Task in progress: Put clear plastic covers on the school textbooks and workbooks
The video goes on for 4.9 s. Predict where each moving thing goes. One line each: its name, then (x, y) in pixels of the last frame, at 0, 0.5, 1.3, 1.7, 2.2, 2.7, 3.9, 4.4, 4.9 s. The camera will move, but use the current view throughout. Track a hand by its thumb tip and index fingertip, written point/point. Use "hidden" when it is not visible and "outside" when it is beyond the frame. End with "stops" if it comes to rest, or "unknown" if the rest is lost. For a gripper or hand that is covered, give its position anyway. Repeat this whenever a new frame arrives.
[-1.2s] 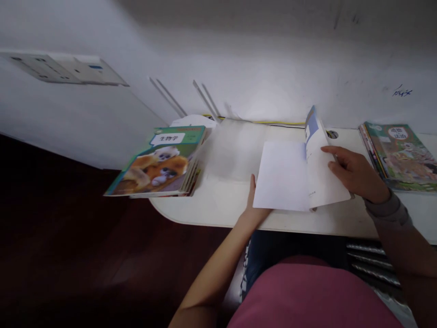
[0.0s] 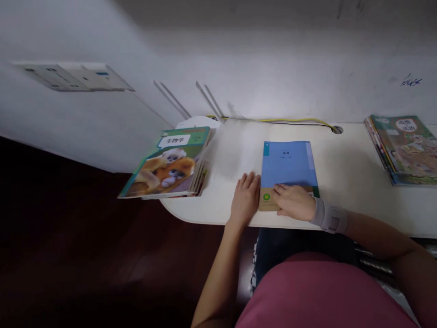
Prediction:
blue physics textbook: (288, 175) (288, 173) (301, 167) (303, 172) (306, 173) (308, 175) (310, 173) (311, 174) (315, 174)
left hand: (257, 187)/(259, 176) (252, 184)/(253, 174) (327, 200)/(327, 172) (352, 215)/(353, 191) (358, 218)/(354, 192) (363, 223)/(359, 194) (338, 200)/(333, 177) (343, 205)/(340, 182) (348, 205)/(344, 182)
right hand: (278, 214)/(273, 197) (283, 190)/(286, 195) (319, 186)/(320, 197) (352, 210)/(354, 191) (355, 209)/(358, 191) (356, 209)/(358, 190) (362, 197)/(362, 181) stops

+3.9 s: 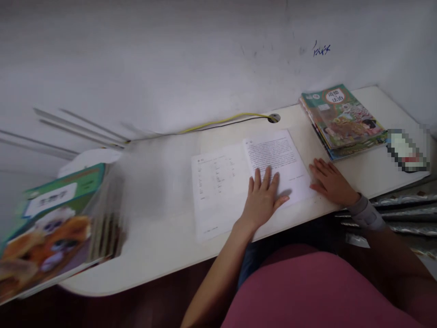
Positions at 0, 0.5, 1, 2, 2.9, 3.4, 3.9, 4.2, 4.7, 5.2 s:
blue physics textbook: (249, 180) (252, 180) (256, 179) (258, 180) (263, 177) (265, 177) (268, 171) (268, 171) (263, 176) (267, 175)
left hand: (286, 197)/(278, 174) (293, 200)/(287, 176) (297, 199)/(291, 175) (214, 203)/(194, 186) (215, 203)/(204, 188) (214, 202)/(208, 187) (217, 207)/(206, 184) (246, 206)/(235, 183) (223, 208)/(208, 191) (223, 210)/(211, 191)
right hand: (310, 184)/(309, 167) (309, 188)/(309, 167) (310, 186)/(310, 166) (276, 202)/(277, 179) (282, 200)/(284, 177) (304, 191)/(300, 176) (392, 160)/(400, 155) (327, 174)/(322, 165) (272, 199)/(274, 174) (282, 193)/(283, 173)

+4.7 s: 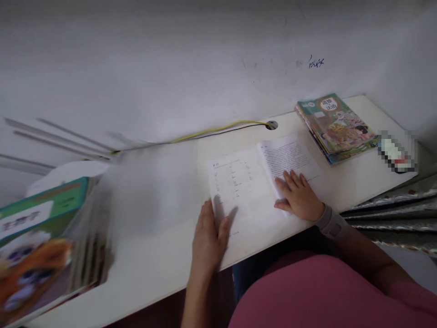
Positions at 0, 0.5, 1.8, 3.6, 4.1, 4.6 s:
blue physics textbook: (265, 182) (268, 181) (271, 184) (278, 178) (275, 179) (280, 180)
clear plastic book cover: (266, 182) (266, 182) (263, 187) (223, 195) stops
left hand: (226, 218)/(209, 202) (225, 220)/(212, 201) (216, 222)/(212, 205) (272, 193)/(267, 177) (242, 215)/(227, 200) (255, 218)/(245, 199)
right hand: (275, 206)/(276, 181) (285, 199)/(285, 178) (289, 192)/(287, 177) (319, 172)/(311, 165) (320, 172)/(315, 152) (246, 204)/(247, 194)

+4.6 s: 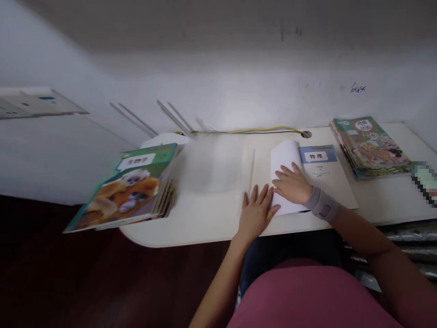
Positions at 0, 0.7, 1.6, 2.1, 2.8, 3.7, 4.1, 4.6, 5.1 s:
blue physics textbook: (306, 179) (310, 178) (306, 178) (305, 178) (302, 179) (299, 180) stops
clear plastic book cover: (258, 176) (257, 176) (254, 176) (253, 175) (250, 177) (245, 187) stops
left hand: (277, 206)/(272, 189) (267, 210)/(261, 187) (269, 209)/(260, 190) (274, 207)/(264, 190) (270, 204)/(271, 188) (302, 206)/(303, 193) (307, 210)/(302, 191) (305, 209)/(301, 191) (311, 215)/(304, 194)
right hand: (274, 190)/(275, 184) (276, 202)/(275, 181) (267, 205)/(269, 183) (275, 200)/(269, 189) (287, 155)/(287, 143) (279, 164)/(280, 149) (281, 161)/(282, 148) (279, 167)/(279, 152) (279, 168)/(278, 152)

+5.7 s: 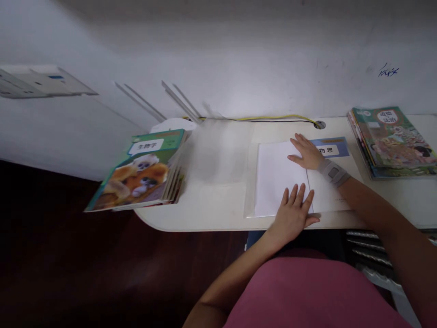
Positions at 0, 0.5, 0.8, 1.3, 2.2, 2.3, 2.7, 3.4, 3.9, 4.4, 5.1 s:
blue physics textbook: (309, 176) (307, 175) (308, 174) (307, 175) (308, 175) (308, 176) (309, 177) (312, 175) (312, 177) (334, 168) (331, 173)
clear plastic book cover: (253, 180) (253, 180) (252, 173) (253, 169) (252, 170) (253, 174) (255, 178) (264, 175) (259, 179) (349, 163) (349, 167)
left hand: (318, 221)/(313, 192) (319, 230)/(313, 196) (269, 201)/(254, 180) (273, 211)/(257, 188) (261, 202)/(255, 188) (252, 199)/(252, 187) (256, 197)/(249, 190) (269, 203)/(266, 188) (239, 206)/(230, 188) (371, 201)/(371, 171) (347, 155)/(338, 136)
right hand: (288, 156)/(291, 139) (288, 160)/(289, 146) (285, 149)/(287, 138) (253, 203)/(245, 181) (257, 195)/(251, 179) (261, 216)/(253, 198) (266, 241)/(258, 217) (291, 211)/(276, 200) (269, 212)/(258, 201) (374, 191)/(372, 181) (379, 176)/(365, 165)

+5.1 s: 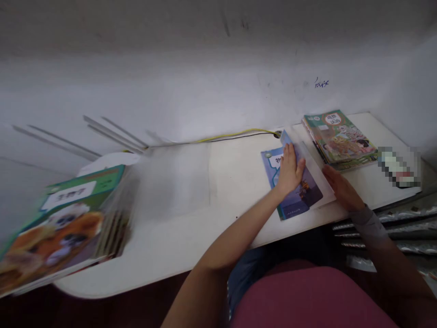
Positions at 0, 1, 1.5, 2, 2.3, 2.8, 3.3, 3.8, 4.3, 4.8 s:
blue physics textbook: (295, 179) (287, 180) (281, 174) (289, 172) (290, 177) (290, 178) (291, 178) (291, 178) (292, 179) (284, 180)
clear plastic book cover: (309, 169) (273, 171) (287, 171) (289, 172) (290, 177) (290, 178) (291, 178) (291, 178) (292, 179) (284, 180)
right hand: (334, 172)/(323, 164) (292, 179)/(278, 172) (301, 171)/(282, 171) unknown

